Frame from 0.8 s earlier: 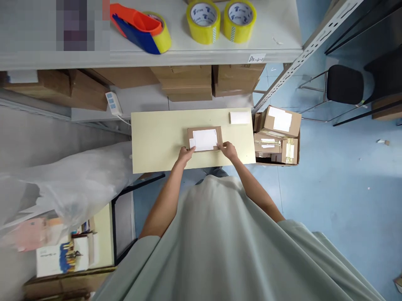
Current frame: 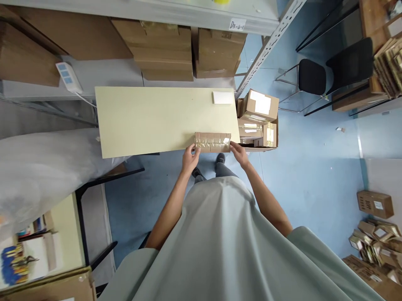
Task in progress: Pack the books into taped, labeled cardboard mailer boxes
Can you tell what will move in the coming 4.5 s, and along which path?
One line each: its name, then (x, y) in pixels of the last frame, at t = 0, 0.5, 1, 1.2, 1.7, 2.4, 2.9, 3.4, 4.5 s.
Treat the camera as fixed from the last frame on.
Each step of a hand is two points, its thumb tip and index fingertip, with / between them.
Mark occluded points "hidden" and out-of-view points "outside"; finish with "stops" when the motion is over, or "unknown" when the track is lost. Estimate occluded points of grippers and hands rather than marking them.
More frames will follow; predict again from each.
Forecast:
small flat cardboard mailer box: (212, 142) (245, 143) (276, 145) (279, 143) (285, 140) (290, 135) (292, 115) (281, 105) (280, 110)
left hand: (200, 147)/(197, 144) (235, 147)/(230, 147) (270, 148)/(266, 149) (275, 146)/(270, 147) (284, 143)/(278, 145) (286, 140)/(281, 141) (292, 125)/(290, 125) (285, 114)/(282, 114) (278, 123)/(274, 125)
right hand: (228, 142)/(227, 142) (261, 140)/(254, 141) (289, 143)/(280, 147) (291, 142)/(283, 146) (295, 137)/(288, 139) (302, 130)/(295, 134) (295, 108)/(291, 109) (280, 95)/(277, 98) (282, 112)/(275, 116)

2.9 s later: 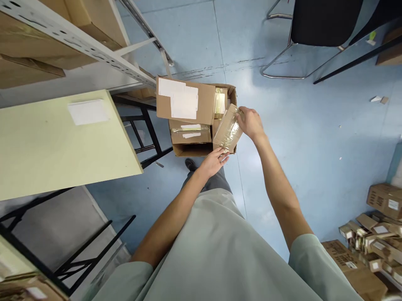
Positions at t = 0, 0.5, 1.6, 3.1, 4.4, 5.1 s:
small flat cardboard mailer box: (229, 129) (225, 102) (227, 111) stops
left hand: (225, 150)/(223, 147) (227, 120)/(224, 120) (157, 175)/(164, 170) outside outside outside
right hand: (235, 114)/(236, 111) (224, 81)/(225, 84) (171, 150)/(176, 147) outside outside outside

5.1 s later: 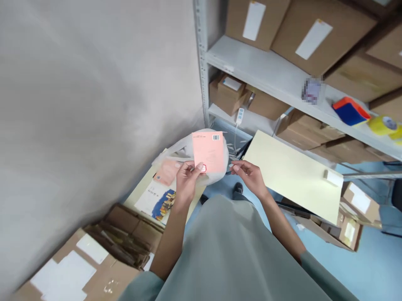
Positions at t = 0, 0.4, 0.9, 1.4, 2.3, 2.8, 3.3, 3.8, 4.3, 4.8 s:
small pink book with colorful cover picture: (208, 152) (311, 149) (334, 149) (328, 148) (322, 150) (337, 152) (335, 152) (332, 157) (338, 157) (343, 157)
left hand: (203, 164)/(199, 165) (288, 156)/(275, 158) (299, 152)/(289, 151) (303, 141)/(292, 139) (308, 152)/(298, 148) (312, 155)/(300, 159) (312, 162)/(309, 160) (302, 157)/(290, 151) (310, 159)/(296, 157) (304, 159)/(300, 160)
right hand: (234, 167)/(231, 164) (303, 154)/(292, 154) (332, 155)/(318, 157) (317, 163)/(306, 164) (305, 156)/(296, 160) (323, 157)/(307, 159) (316, 160)/(306, 154) (328, 159)/(310, 158) (328, 162)/(313, 157) (327, 161)/(316, 164)

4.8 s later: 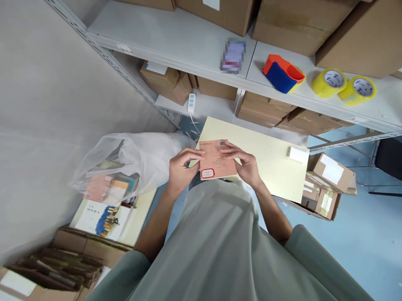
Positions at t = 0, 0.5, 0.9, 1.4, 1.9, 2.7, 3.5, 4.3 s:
small pink book with colorful cover picture: (217, 159) (216, 148) (217, 150) (215, 148) (226, 146) (211, 152) (213, 160) (214, 135)
left hand: (205, 159)/(203, 161) (205, 152)/(197, 152) (207, 149)/(205, 145) (205, 143)/(204, 149) (225, 157)/(230, 158) (212, 149)/(212, 147) (208, 159)/(207, 154) (197, 141)/(201, 137)
right hand: (228, 158)/(223, 162) (230, 151)/(230, 138) (231, 151)/(229, 147) (232, 146)/(229, 157) (224, 149)/(226, 150) (216, 154)/(216, 157) (223, 155)/(222, 158) (213, 138)/(213, 141)

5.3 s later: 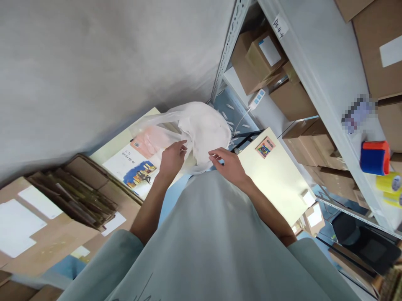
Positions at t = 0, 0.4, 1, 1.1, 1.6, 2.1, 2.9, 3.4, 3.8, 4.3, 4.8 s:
white foam wrapping sleeve: (200, 155) (188, 154) (215, 143) (219, 142) (268, 142) (313, 173) (299, 185) (290, 182) (288, 180) (287, 174) (290, 176)
left hand: (186, 150)/(188, 142) (189, 149)/(185, 133) (203, 152)/(200, 146) (206, 149)/(201, 148) (245, 143)/(234, 143) (291, 161)/(277, 158) (289, 168)/(280, 168) (281, 167)/(276, 167) (273, 174)/(268, 171) (271, 167)/(265, 165) (270, 175)/(262, 173)
right hand: (209, 156)/(206, 156) (192, 168)/(189, 144) (213, 147)/(214, 144) (218, 146)/(219, 142) (260, 159)/(254, 143) (304, 181)/(295, 172) (301, 194)/(292, 194) (288, 188)/(280, 188) (292, 184)/(284, 186) (287, 186)/(280, 187) (284, 187)/(277, 189)

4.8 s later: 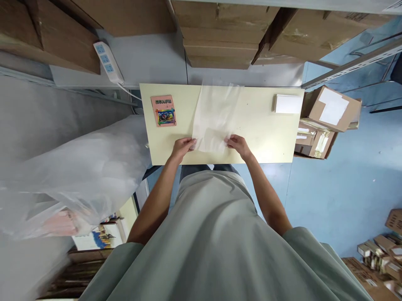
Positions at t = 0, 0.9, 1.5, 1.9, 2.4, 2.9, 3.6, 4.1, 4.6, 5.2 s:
small pink book with colorful cover picture: (164, 110) (164, 110) (164, 110) (164, 110) (164, 110) (164, 110) (164, 110) (164, 112) (164, 117) (170, 126)
white foam wrapping sleeve: (215, 119) (215, 128) (216, 127) (216, 126) (215, 127) (216, 128) (220, 129) stops
left hand: (200, 138)/(195, 141) (190, 140)/(189, 142) (184, 126)/(182, 117) (211, 143)/(204, 127) (210, 148)/(204, 120) (207, 145)/(202, 116) (157, 127)/(145, 115) unknown
right hand: (223, 138)/(227, 141) (217, 152)/(226, 158) (234, 135)/(239, 124) (235, 144)/(240, 132) (219, 140)/(224, 124) (218, 141)/(223, 125) (185, 135)/(186, 119) (167, 132)/(169, 117) (163, 130)/(167, 119) (176, 131)/(177, 129)

